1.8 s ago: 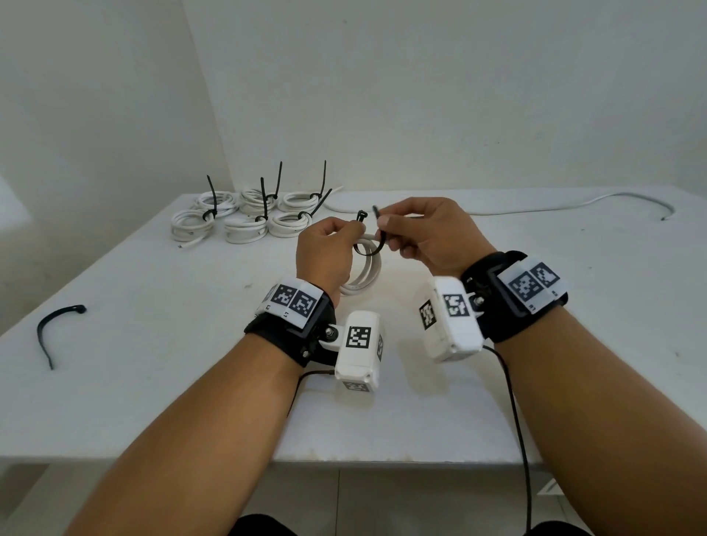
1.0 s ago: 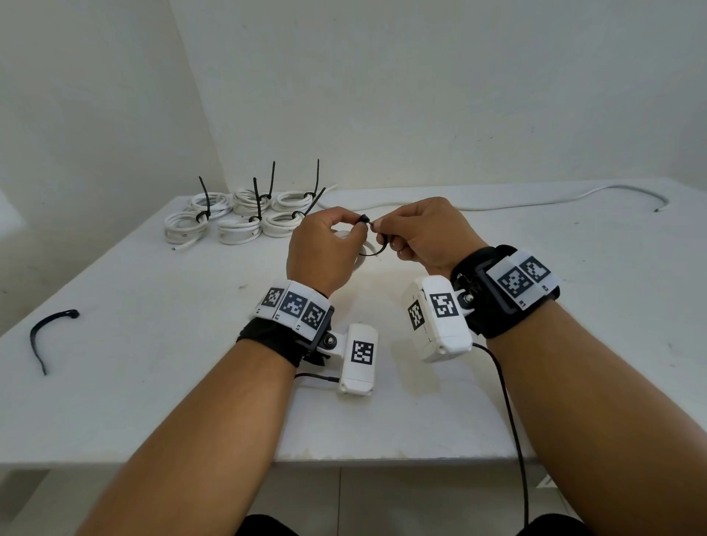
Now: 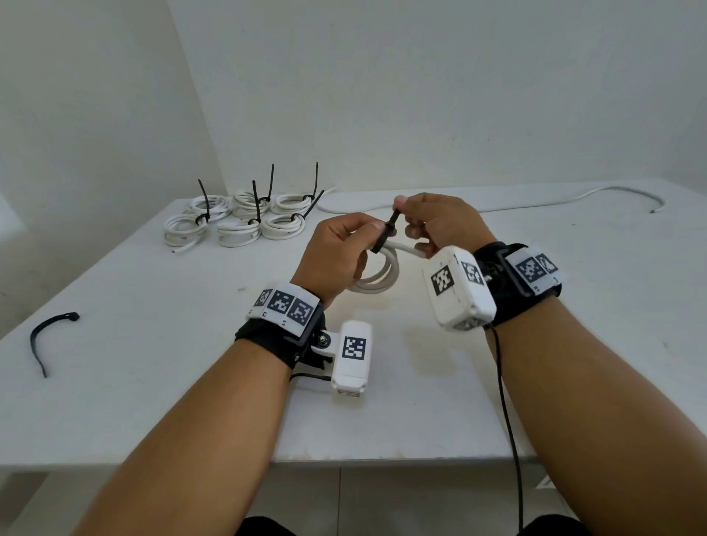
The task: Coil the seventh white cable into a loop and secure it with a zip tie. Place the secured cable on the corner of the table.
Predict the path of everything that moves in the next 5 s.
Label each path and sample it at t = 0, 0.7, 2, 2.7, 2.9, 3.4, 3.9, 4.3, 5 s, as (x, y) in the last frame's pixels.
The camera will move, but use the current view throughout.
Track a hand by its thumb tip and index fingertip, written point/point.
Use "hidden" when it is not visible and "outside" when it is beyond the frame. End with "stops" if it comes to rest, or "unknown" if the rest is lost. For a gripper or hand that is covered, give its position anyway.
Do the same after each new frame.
white cable: (377, 272) (384, 279) (182, 264) (168, 262) stops
black zip tie: (386, 232) (398, 231) (195, 235) stops
white cable: (521, 206) (521, 206) (521, 206) (521, 206) (521, 206) (522, 187) (522, 212) (515, 223) (530, 224)
left hand: (374, 224)/(389, 235) (397, 254)/(397, 248) (190, 248)/(176, 258) (343, 208)/(351, 208) (340, 209)/(346, 205) (378, 186)/(381, 190) (362, 204)/(374, 209) (359, 194)/(364, 228) (335, 192)/(344, 207)
right hand: (395, 200)/(400, 214) (407, 215)/(401, 234) (399, 273)/(431, 241) (424, 268)/(468, 238) (425, 268)/(466, 240) (423, 269)/(467, 241) (409, 201)/(414, 192) (396, 190)/(382, 192) (356, 254)/(375, 269)

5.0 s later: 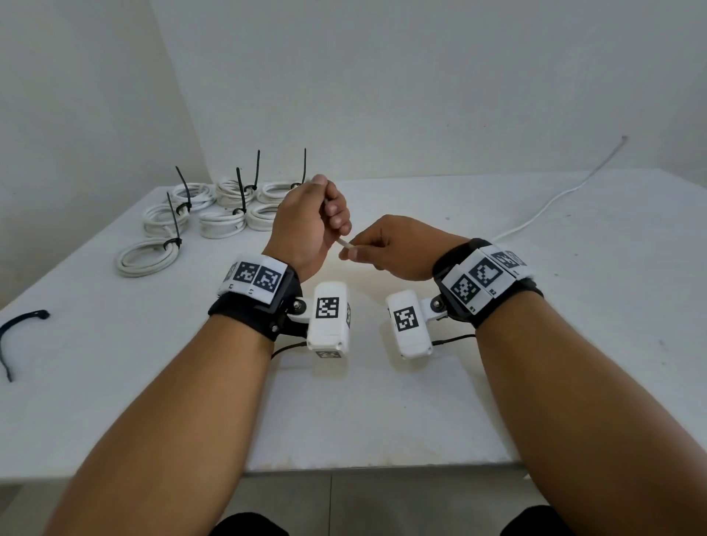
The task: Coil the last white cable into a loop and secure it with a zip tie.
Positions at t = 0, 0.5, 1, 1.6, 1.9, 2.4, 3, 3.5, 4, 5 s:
white cable: (530, 220) (507, 226) (509, 216) (342, 247) (358, 244) (366, 197) (323, 221) (347, 251) (363, 222) (297, 205)
left hand: (323, 182)/(332, 198) (347, 234)/(348, 254) (353, 179)/(343, 220) (320, 171)/(329, 199) (342, 228)/(342, 251) (356, 186)/(341, 229) (285, 155)/(305, 181) (338, 191)/(338, 227) (361, 204)/(344, 240) (258, 145)/(279, 172)
right hand: (345, 248)/(365, 264) (364, 231)/(363, 233) (382, 191)/(374, 207) (342, 256)/(348, 265) (354, 248)/(358, 252) (380, 190)/(372, 194) (342, 239)/(334, 250) (359, 251)/(344, 258) (353, 223)/(374, 223) (363, 231)/(367, 241)

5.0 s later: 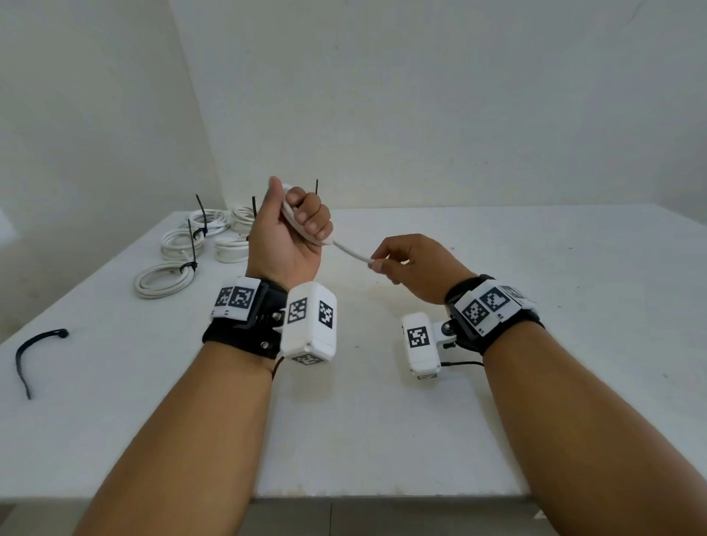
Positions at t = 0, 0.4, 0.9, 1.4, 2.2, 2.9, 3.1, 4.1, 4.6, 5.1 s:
white cable: (310, 234) (317, 211) (352, 267) (380, 243) (356, 253) (354, 254) (356, 253) (364, 252) (352, 251) (365, 252)
left hand: (278, 180)/(297, 205) (342, 209)/(334, 241) (349, 246)/(340, 269) (391, 249)/(359, 271) (345, 197)/(342, 255) (351, 196)/(332, 250) (359, 192)/(336, 244) (353, 200)/(352, 237) (335, 210)/(332, 237) (239, 239)/(253, 235)
right hand: (372, 260)/(376, 269) (363, 278)/(347, 283) (376, 247)/(379, 250) (388, 222)/(404, 233) (368, 242)/(366, 234) (362, 235)/(352, 232) (362, 232)/(353, 234) (367, 221)/(357, 247) (368, 208)/(348, 256) (388, 213)/(379, 251)

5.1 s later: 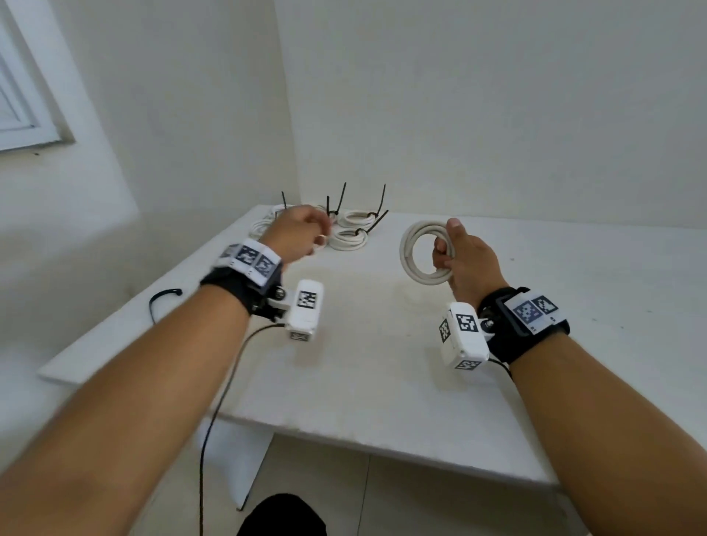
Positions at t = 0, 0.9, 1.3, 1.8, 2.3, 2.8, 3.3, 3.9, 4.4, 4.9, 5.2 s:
white cable: (426, 252) (417, 264) (422, 258) (424, 260) (422, 268) (416, 263) (420, 271) (414, 276) (419, 280) (416, 274) (415, 269)
black zip tie: (156, 296) (196, 302) (342, 266) (416, 243) (401, 263) (396, 274) (387, 275) (404, 246) (415, 246) (417, 240) (419, 238)
left hand: (319, 231)/(331, 229) (193, 288)/(205, 284) (329, 248)/(335, 243) (395, 235)/(397, 229) (393, 246)/(396, 238) (380, 240)/(385, 230) (385, 242)/(386, 229) (398, 234)/(399, 231) (409, 233)/(412, 233) (410, 228)/(417, 228) (413, 228)/(422, 227)
right hand: (452, 219)/(439, 252) (438, 229)/(428, 264) (445, 225)/(439, 251) (446, 225)/(438, 255) (437, 234)/(430, 266) (416, 241)/(413, 220) (388, 280)/(389, 264) (409, 240)/(411, 240) (419, 238)/(418, 241) (423, 231)/(429, 235) (426, 225)/(441, 233)

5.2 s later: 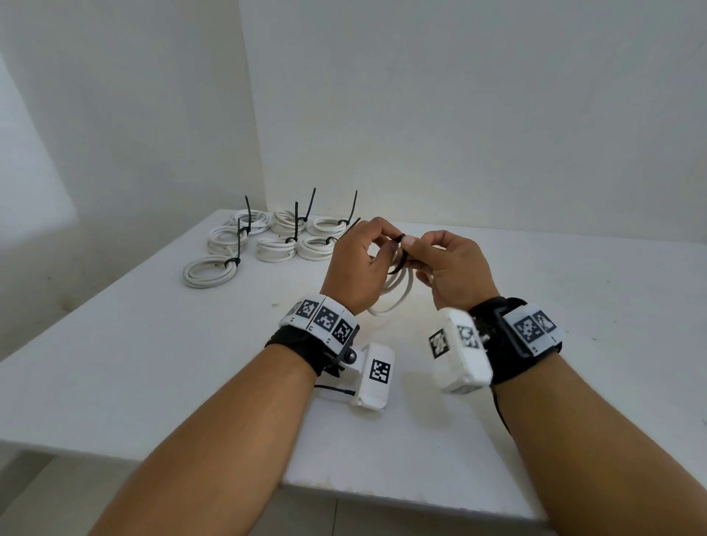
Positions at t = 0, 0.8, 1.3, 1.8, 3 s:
white cable: (392, 284) (397, 292) (412, 317) (412, 317) (294, 265)
black zip tie: (400, 253) (408, 247) (436, 260) (433, 257) (309, 249)
left hand: (389, 240)/(399, 239) (411, 262)/(403, 255) (429, 277)/(420, 282) (425, 274)/(426, 284) (295, 265)/(292, 255)
right hand: (404, 237)/(420, 246) (414, 239)/(403, 243) (448, 239)/(449, 253) (435, 242)/(427, 261) (421, 309)/(452, 289)

